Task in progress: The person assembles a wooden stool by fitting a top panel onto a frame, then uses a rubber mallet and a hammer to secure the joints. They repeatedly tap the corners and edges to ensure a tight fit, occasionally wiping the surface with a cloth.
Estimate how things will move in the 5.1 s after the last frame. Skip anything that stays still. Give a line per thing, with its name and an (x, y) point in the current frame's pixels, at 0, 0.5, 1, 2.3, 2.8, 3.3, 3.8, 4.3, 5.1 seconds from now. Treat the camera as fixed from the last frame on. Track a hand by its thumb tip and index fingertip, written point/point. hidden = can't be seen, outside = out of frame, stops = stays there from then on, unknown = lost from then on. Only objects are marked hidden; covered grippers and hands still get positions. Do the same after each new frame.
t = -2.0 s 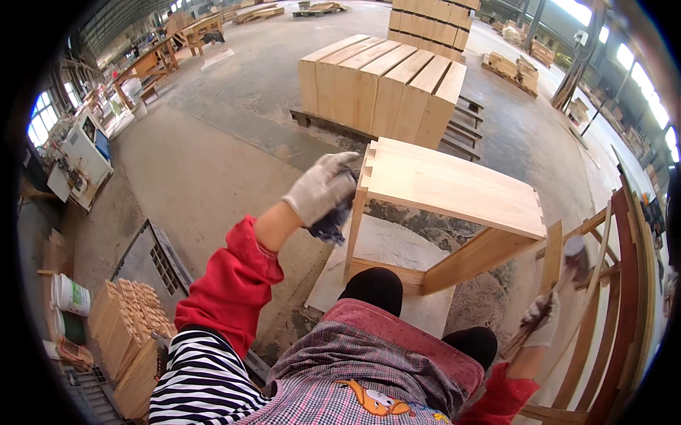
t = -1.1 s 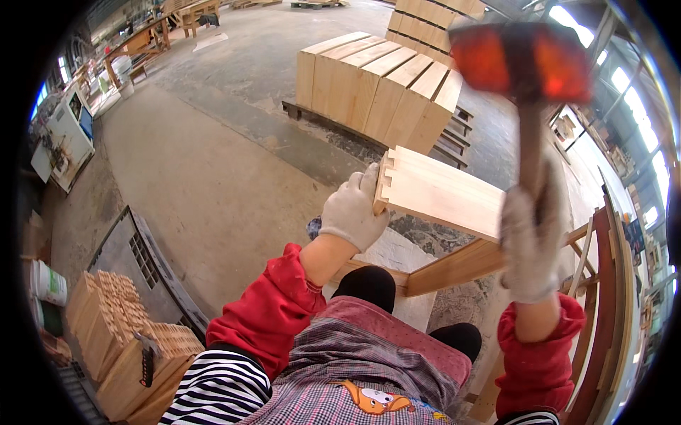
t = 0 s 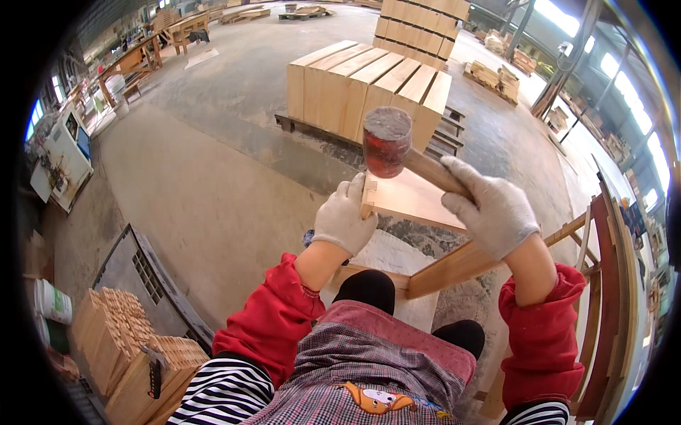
wooden stool frame: (426, 204) (463, 210) (440, 196) (450, 193) (450, 193) (450, 193) (450, 193) (450, 193) (461, 211)
red rubber mallet: (415, 161) (419, 175) (573, 288) hidden hidden hidden hidden hidden hidden
black-handled claw hammer: (155, 373) (155, 373) (155, 373) (155, 373) (156, 357) (172, 333) (484, 312) (535, 299) (558, 244)
dark blue cloth: (310, 238) (315, 237) (319, 236) (255, 332) (168, 387) (184, 367) (439, 352) (477, 196) (476, 183)
left hand: (370, 213)/(357, 174) (372, 213)/(363, 180) (344, 188)/(338, 175) (260, 302)/(252, 302) (157, 365)/(151, 358) (182, 339)/(175, 328) (483, 325)/(484, 310) (528, 171)/(510, 134) (482, 202)/(476, 173)
right hand: (456, 194)/(455, 161) (437, 224)/(445, 195) (552, 358)/(566, 326) (533, 357)/(527, 355) (516, 322)/(510, 327) (512, 335)/(512, 329) (473, 332)/(480, 304) (536, 304)/(532, 285) (560, 254)/(559, 243)

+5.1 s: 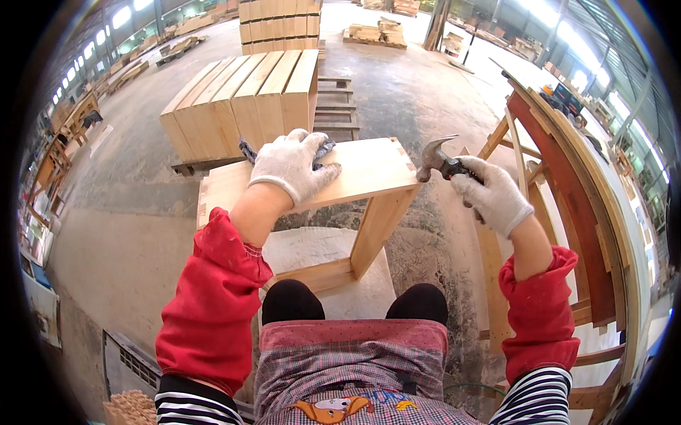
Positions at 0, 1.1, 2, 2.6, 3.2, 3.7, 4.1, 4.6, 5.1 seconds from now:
black-handled claw hammer: (451, 168) (446, 136) (433, 127) (432, 122) (423, 130) (424, 139) (443, 215) (381, 216) (390, 247)
right hand: (458, 178)/(455, 165) (448, 151)/(446, 142) (434, 139)/(434, 126) (435, 131)/(435, 123) (427, 142)/(427, 129) (429, 143)/(430, 133) (454, 207)/(437, 209) (374, 188)/(367, 198) (390, 259)/(385, 253)

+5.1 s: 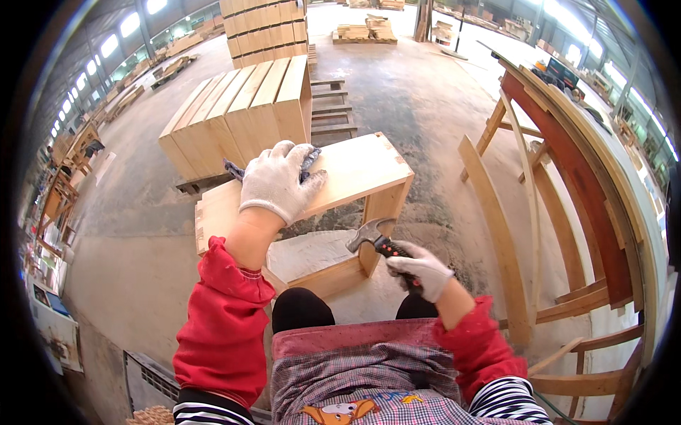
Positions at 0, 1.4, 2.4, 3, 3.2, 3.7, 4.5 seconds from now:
black-handled claw hammer: (385, 246) (432, 130) (415, 132) (405, 122) (425, 131) (386, 245) (381, 271)
dark blue cloth: (308, 161) (306, 163) (308, 162) (309, 161) (305, 160) (261, 168) (269, 163)
left hand: (319, 174)/(306, 150) (318, 175)/(305, 152) (321, 173)/(307, 152) (319, 172)/(306, 151) (316, 170)/(302, 150) (367, 167)/(348, 138) (377, 167)/(361, 131)
right hand: (389, 258)/(385, 252) (434, 158)/(437, 127) (418, 150)/(419, 125) (409, 139)/(410, 116) (427, 148)/(428, 131) (400, 239)/(383, 247) (379, 269)/(378, 274)

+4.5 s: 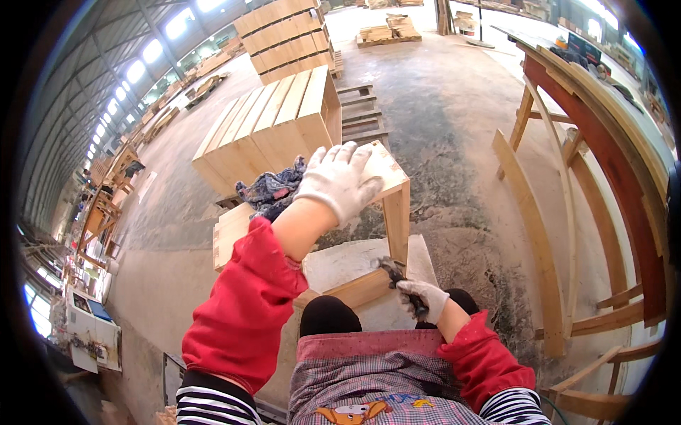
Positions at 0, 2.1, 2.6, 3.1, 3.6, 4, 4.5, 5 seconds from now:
wooden stool frame: (325, 202) (265, 224) (264, 231) (264, 235) (260, 237) (274, 231) (267, 233) (276, 228)
black-handled claw hammer: (402, 285) (307, 293) (217, 240) (217, 251) (205, 229) (205, 212) (218, 233) (218, 215)
dark blue cloth: (272, 189) (219, 201) (253, 268) (254, 269) (254, 272) (262, 265) (257, 271) (260, 265)
left hand: (380, 183)/(363, 146) (219, 201)/(218, 198) (240, 206)/(248, 206) (238, 209)/(248, 209) (232, 207)/(250, 208) (238, 204)/(252, 202) (232, 206)/(246, 201) (237, 204)/(252, 202)
right hand: (399, 283)/(399, 288) (317, 320)/(312, 287) (230, 256)/(222, 228) (232, 266)/(220, 238) (218, 252)/(213, 221) (216, 240)/(213, 207) (230, 245)/(220, 219) (229, 237)/(224, 208)

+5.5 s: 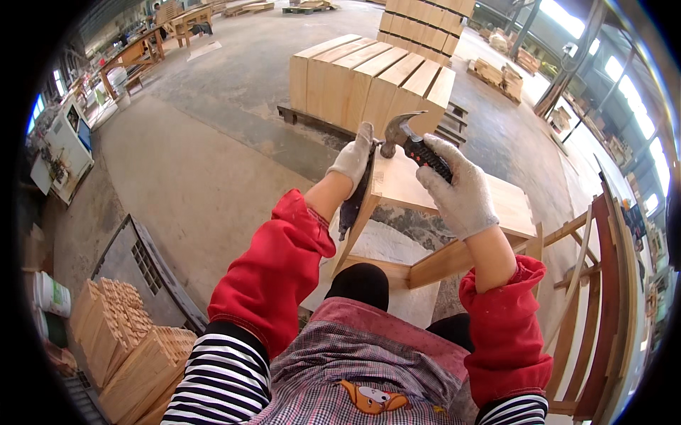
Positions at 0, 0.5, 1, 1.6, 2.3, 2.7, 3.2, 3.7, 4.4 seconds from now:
black-handled claw hammer: (417, 151) (450, 220) (400, 236) (385, 249) (415, 197) (426, 173) (413, 163) (432, 134) (412, 139)
dark blue cloth: (353, 202) (356, 203) (360, 186) (351, 207) (351, 205) (349, 203) (351, 202) (352, 200) (347, 212)
left hand: (371, 130)/(379, 145) (388, 169)/(374, 141) (388, 165)/(373, 146) (383, 162)/(376, 149) (388, 134)/(381, 147) (385, 135)/(382, 140) (382, 131)/(384, 140) (383, 127)/(386, 140) (393, 166)/(376, 146)
right hand: (423, 172)/(427, 144) (460, 233)/(441, 215) (393, 217)/(391, 224) (387, 252)/(386, 260) (429, 226)/(432, 186) (433, 206)/(437, 168) (429, 188)/(433, 151) (431, 166)/(438, 134) (418, 161)/(424, 130)

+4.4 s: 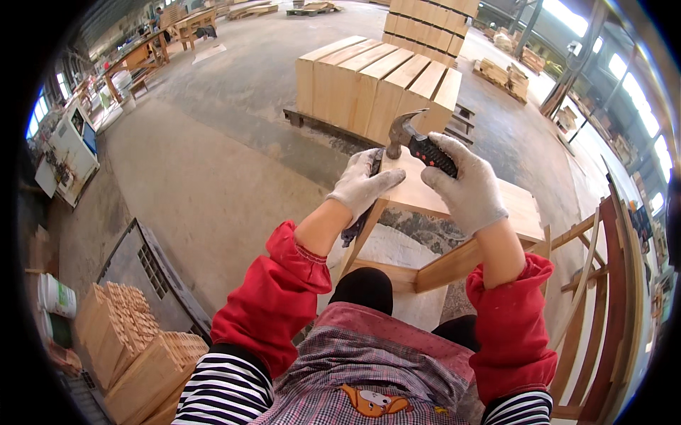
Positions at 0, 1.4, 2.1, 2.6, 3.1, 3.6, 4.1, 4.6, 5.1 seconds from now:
wooden stool frame: (455, 197) (444, 194) (448, 196) (453, 196) (445, 191) (474, 206) (473, 205) (493, 214) (414, 181)
black-handled claw hammer: (420, 148) (532, 226) (514, 233) (446, 189) (564, 273) (500, 279) (489, 281) (488, 280) (492, 273)
dark blue cloth: (354, 221) (344, 234) (343, 201) (344, 204) (329, 166) (473, 159) (456, 146) (497, 175) (397, 304)
left hand: (400, 175)/(383, 153) (383, 187)/(362, 168) (385, 139)/(380, 148) (374, 137)/(378, 143) (388, 126)/(367, 124) (536, 228)/(524, 183) (528, 198)/(508, 183) (555, 212)/(538, 203) (447, 274)/(436, 257)
right hand: (426, 170)/(432, 137) (530, 246)/(543, 223) (509, 258)/(522, 226) (448, 216)/(449, 181) (557, 285)/(567, 268) (497, 285)/(503, 275) (487, 286)/(490, 277) (486, 286)/(490, 278) (481, 282)/(494, 267)

